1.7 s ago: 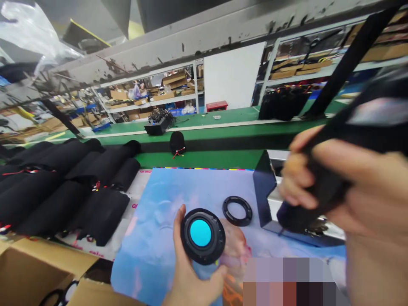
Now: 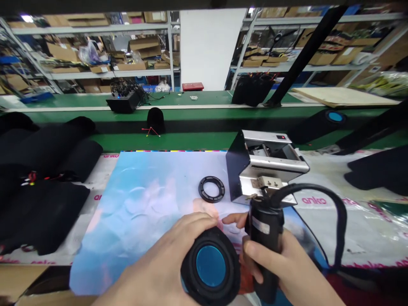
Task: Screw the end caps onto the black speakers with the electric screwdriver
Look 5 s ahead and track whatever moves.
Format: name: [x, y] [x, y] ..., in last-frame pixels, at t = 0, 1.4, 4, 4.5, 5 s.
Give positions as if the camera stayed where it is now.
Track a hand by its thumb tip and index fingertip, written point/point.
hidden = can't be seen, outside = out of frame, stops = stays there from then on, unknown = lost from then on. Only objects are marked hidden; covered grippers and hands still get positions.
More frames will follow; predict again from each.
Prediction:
black cylindrical speaker with blue diaphragm: [210, 266] [197, 232] [240, 227] [244, 227] [241, 226]
black corded electric screwdriver: [266, 247] [236, 225] hidden hidden hidden
black end cap ring: [211, 189] [200, 227] [236, 224] stops
left hand: outside/[217, 222] [220, 294]/[190, 191] [264, 264]/[232, 195] [271, 265]/[238, 195] [270, 267]/[233, 195]
right hand: [234, 240]/[227, 231] [213, 255]/[208, 200] unknown

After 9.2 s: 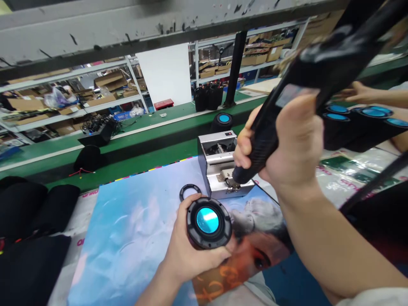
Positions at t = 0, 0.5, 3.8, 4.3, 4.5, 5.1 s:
black cylindrical speaker with blue diaphragm: hidden hidden [147, 172] [143, 233] [144, 243] [148, 246]
black corded electric screwdriver: [287, 106] [265, 138] hidden [204, 148] [209, 194] [207, 205]
left hand: [234, 244]/[200, 196] [237, 248]/[199, 196] [160, 176]/[133, 158] [165, 249]/[134, 211] [164, 271]/[135, 219] [166, 272]/[143, 214]
right hand: [300, 79]/[251, 128] [272, 121]/[250, 147] unknown

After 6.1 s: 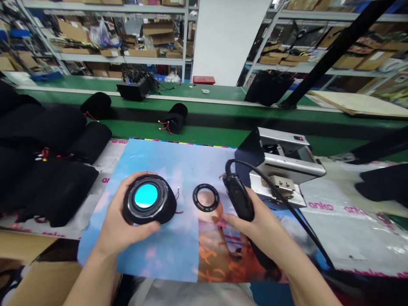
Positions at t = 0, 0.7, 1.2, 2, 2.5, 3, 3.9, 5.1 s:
black cylindrical speaker with blue diaphragm: [150, 200] [183, 207] [182, 209] [184, 207] [187, 207] [185, 207] [180, 209] [190, 205]
black corded electric screwdriver: [249, 217] [225, 192] [250, 207] [215, 197] hidden hidden [207, 193] hidden
black end cap ring: [206, 198] [211, 191] [211, 203] [183, 206] [186, 206] [184, 207] [180, 208] [189, 204]
left hand: [166, 219]/[147, 174] [201, 243]/[180, 177] [197, 248]/[185, 181] [195, 257]/[184, 179] [198, 255]/[183, 179] [199, 260]/[183, 179] [200, 258]/[183, 182] [205, 230]/[187, 179]
right hand: [225, 210]/[229, 188] [213, 200]/[216, 183] [219, 217]/[227, 199] [194, 217]/[196, 184] unknown

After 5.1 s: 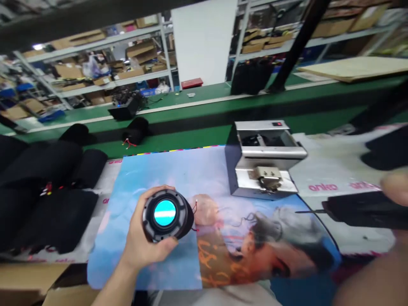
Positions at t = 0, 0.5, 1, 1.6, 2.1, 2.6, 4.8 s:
black cylindrical speaker with blue diaphragm: [168, 216] [234, 208] [233, 207] [234, 205] [231, 207] [230, 207] hidden
black corded electric screwdriver: hidden outside [393, 113] outside hidden hidden hidden
black end cap ring: [164, 215] [234, 206] [233, 206] [234, 204] [231, 205] [230, 205] hidden
left hand: [182, 239]/[166, 190] [259, 239]/[234, 182] [255, 241]/[233, 181] [257, 239]/[234, 180] [256, 240]/[228, 181] [255, 241]/[228, 182] [255, 232]/[231, 173]

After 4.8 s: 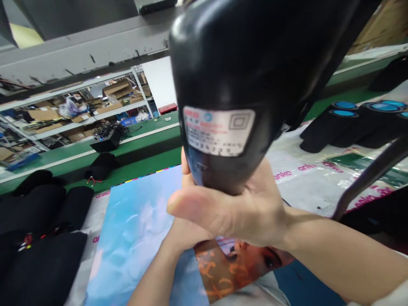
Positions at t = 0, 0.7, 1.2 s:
black corded electric screwdriver: [233, 106] [281, 121] [293, 114]
left hand: [234, 225]/[207, 180] [227, 229]/[204, 186] [231, 234]/[206, 188]
right hand: [146, 207]/[181, 181] [244, 122]/[254, 138] [250, 117]/[259, 130]

